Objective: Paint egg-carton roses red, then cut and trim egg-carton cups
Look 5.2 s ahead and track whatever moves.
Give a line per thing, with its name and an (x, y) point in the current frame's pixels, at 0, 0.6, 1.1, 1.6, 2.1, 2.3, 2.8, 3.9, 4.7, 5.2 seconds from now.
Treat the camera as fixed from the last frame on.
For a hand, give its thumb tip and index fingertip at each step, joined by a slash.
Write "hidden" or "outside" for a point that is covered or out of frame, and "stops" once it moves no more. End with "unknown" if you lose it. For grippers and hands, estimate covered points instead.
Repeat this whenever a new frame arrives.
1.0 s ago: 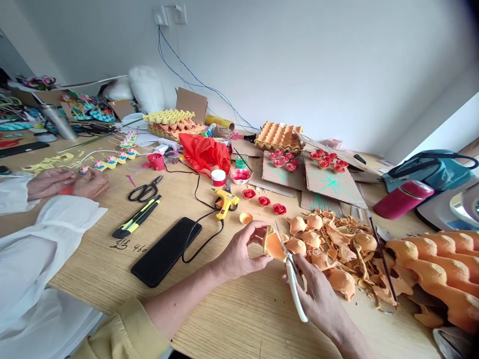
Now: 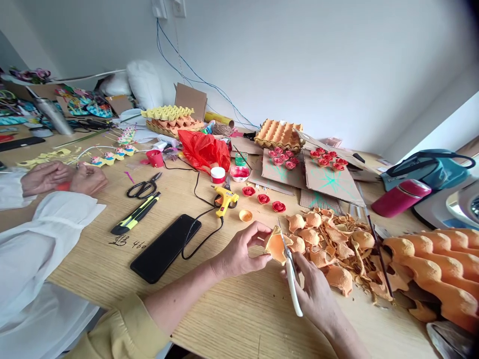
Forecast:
orange egg-carton cup: (276, 245) (274, 241) (276, 245) (270, 235) (264, 231) (268, 237) (269, 240) stops
left hand: (270, 259)/(271, 238) (273, 251)/(271, 234) (275, 257)/(271, 237) (268, 241)/(270, 228) (258, 228)/(261, 224) (263, 236)/(265, 230) (263, 238)/(265, 235) (277, 262)/(268, 241) (274, 251)/(268, 236) (274, 254)/(272, 236)

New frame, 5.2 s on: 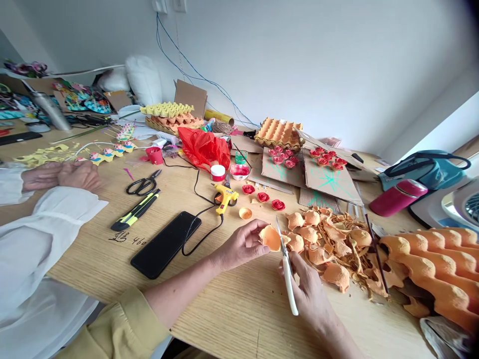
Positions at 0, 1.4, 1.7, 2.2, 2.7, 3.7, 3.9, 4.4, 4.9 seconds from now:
orange egg-carton cup: (270, 237) (271, 237) (269, 235) (266, 227) (268, 232) (267, 236) (269, 241) stops
left hand: (274, 250)/(272, 233) (272, 246)/(273, 230) (268, 240)/(270, 227) (260, 226)/(268, 219) (266, 236)/(269, 223) (265, 234)/(264, 229) (268, 239)/(266, 234) (263, 231)/(267, 232) (275, 259)/(270, 234)
right hand: (280, 266)/(287, 277) (280, 265)/(276, 274) (279, 263)/(278, 279) (277, 265)/(280, 272) (279, 264)/(286, 274) (280, 267)/(295, 281) (279, 267)/(291, 275) (278, 268)/(293, 282) (278, 266)/(288, 276)

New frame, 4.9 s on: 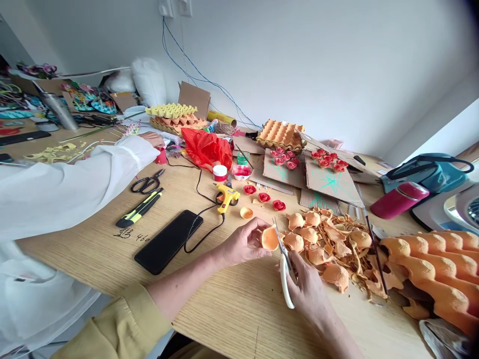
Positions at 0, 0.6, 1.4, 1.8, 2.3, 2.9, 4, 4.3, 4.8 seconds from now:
white-handled scissors: (284, 262) (286, 263) (284, 265) (285, 267) (284, 266) (284, 267) (285, 268) (271, 265) (281, 261)
orange egg-carton cup: (269, 238) (269, 232) (268, 240) (268, 240) (266, 235) (267, 239) (237, 214) (239, 222) (239, 230)
left hand: (275, 257)/(270, 234) (270, 243)/(272, 225) (266, 242)/(269, 236) (265, 240)/(269, 236) (261, 228)/(266, 230) (263, 231)/(266, 234) (240, 224)/(239, 207) (239, 231)/(244, 216) (237, 238)/(242, 225)
right hand: (278, 265)/(288, 275) (277, 262)/(287, 277) (276, 267)/(281, 271) (277, 267)/(286, 279) (278, 267)/(285, 281) (277, 268)/(287, 282) (284, 278)/(294, 289) (273, 268)/(283, 279) (279, 262)/(289, 275)

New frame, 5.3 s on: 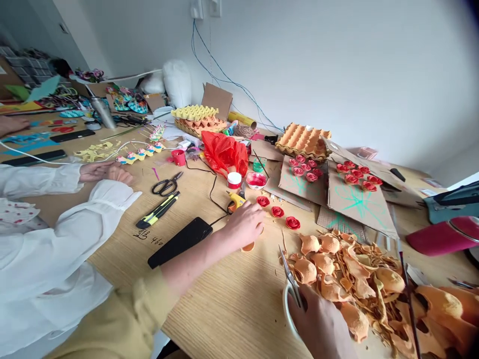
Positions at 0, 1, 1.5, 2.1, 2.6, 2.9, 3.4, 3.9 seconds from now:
white-handled scissors: (291, 285) (319, 291) (323, 293) (363, 293) (356, 290) (347, 284) (301, 305) (325, 301)
orange egg-carton cup: (305, 270) (305, 270) (305, 270) (308, 272) (304, 268) (306, 273) (275, 241) (284, 259)
left hand: (259, 224)/(261, 223) (276, 243)/(277, 247) (274, 244)/(279, 240) (296, 270)/(306, 261) (301, 272)/(308, 257) (300, 280)/(314, 264) (278, 248)/(277, 235) (283, 269)/(286, 246)
right hand: (288, 291)/(295, 311) (311, 292)/(327, 323) (317, 293)/(332, 324) (355, 295)/(361, 318) (345, 286)/(350, 310) (338, 283)/(344, 306) (302, 313)/(315, 329) (313, 303)/(329, 328)

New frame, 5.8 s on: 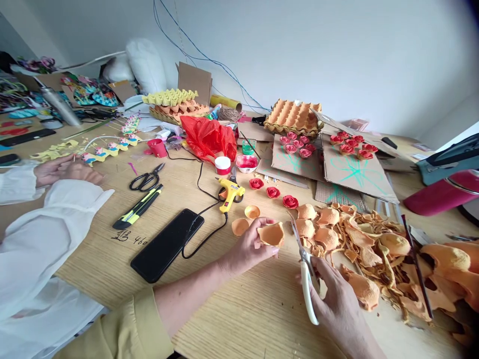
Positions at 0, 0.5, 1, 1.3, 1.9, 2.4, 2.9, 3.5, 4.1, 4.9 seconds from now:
white-handled scissors: (305, 267) (306, 268) (305, 266) (305, 265) (307, 268) (304, 272) (306, 270) (328, 259) (308, 254) (322, 254)
orange egg-carton cup: (271, 234) (279, 234) (281, 237) (278, 236) (278, 242) (274, 231) (284, 241) (291, 265) (283, 274) (292, 260)
left hand: (281, 251)/(277, 227) (274, 249)/(283, 223) (283, 253)/(281, 223) (283, 255)/(275, 225) (282, 255)/(282, 229) (276, 244)/(278, 220) (285, 256)/(286, 227) (292, 269)/(296, 252) (288, 255)/(284, 262) (289, 261)/(291, 247)
right hand: (298, 273)/(305, 281) (299, 274)/(304, 282) (299, 273)/(302, 279) (299, 272)/(302, 280) (301, 276)/(304, 281) (299, 277)/(302, 280) (301, 276)/(304, 277) (311, 267)/(314, 264) (293, 271)/(294, 260) (305, 265)/(305, 257)

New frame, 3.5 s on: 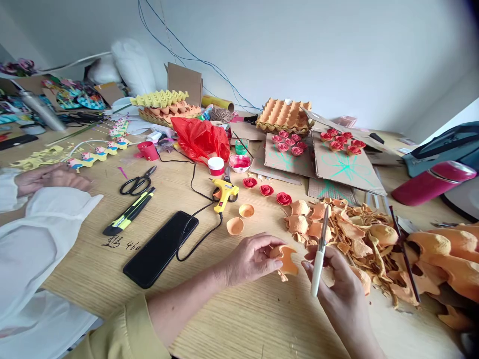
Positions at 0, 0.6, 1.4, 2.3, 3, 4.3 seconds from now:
white-handled scissors: (321, 251) (302, 248) (315, 247) (305, 262) (297, 267) (298, 274)
orange egg-carton cup: (285, 260) (278, 269) (286, 255) (276, 239) (279, 246) (277, 252)
left hand: (286, 263)/(290, 247) (281, 250)/(279, 258) (282, 256)/(284, 243) (269, 239)/(274, 225) (275, 247)/(276, 233) (274, 243)/(275, 239)
right hand: (304, 261)/(308, 258) (287, 265)/(289, 255) (299, 259)/(299, 252) (298, 268)/(300, 264) (290, 272)/(295, 263) (290, 273)/(302, 285)

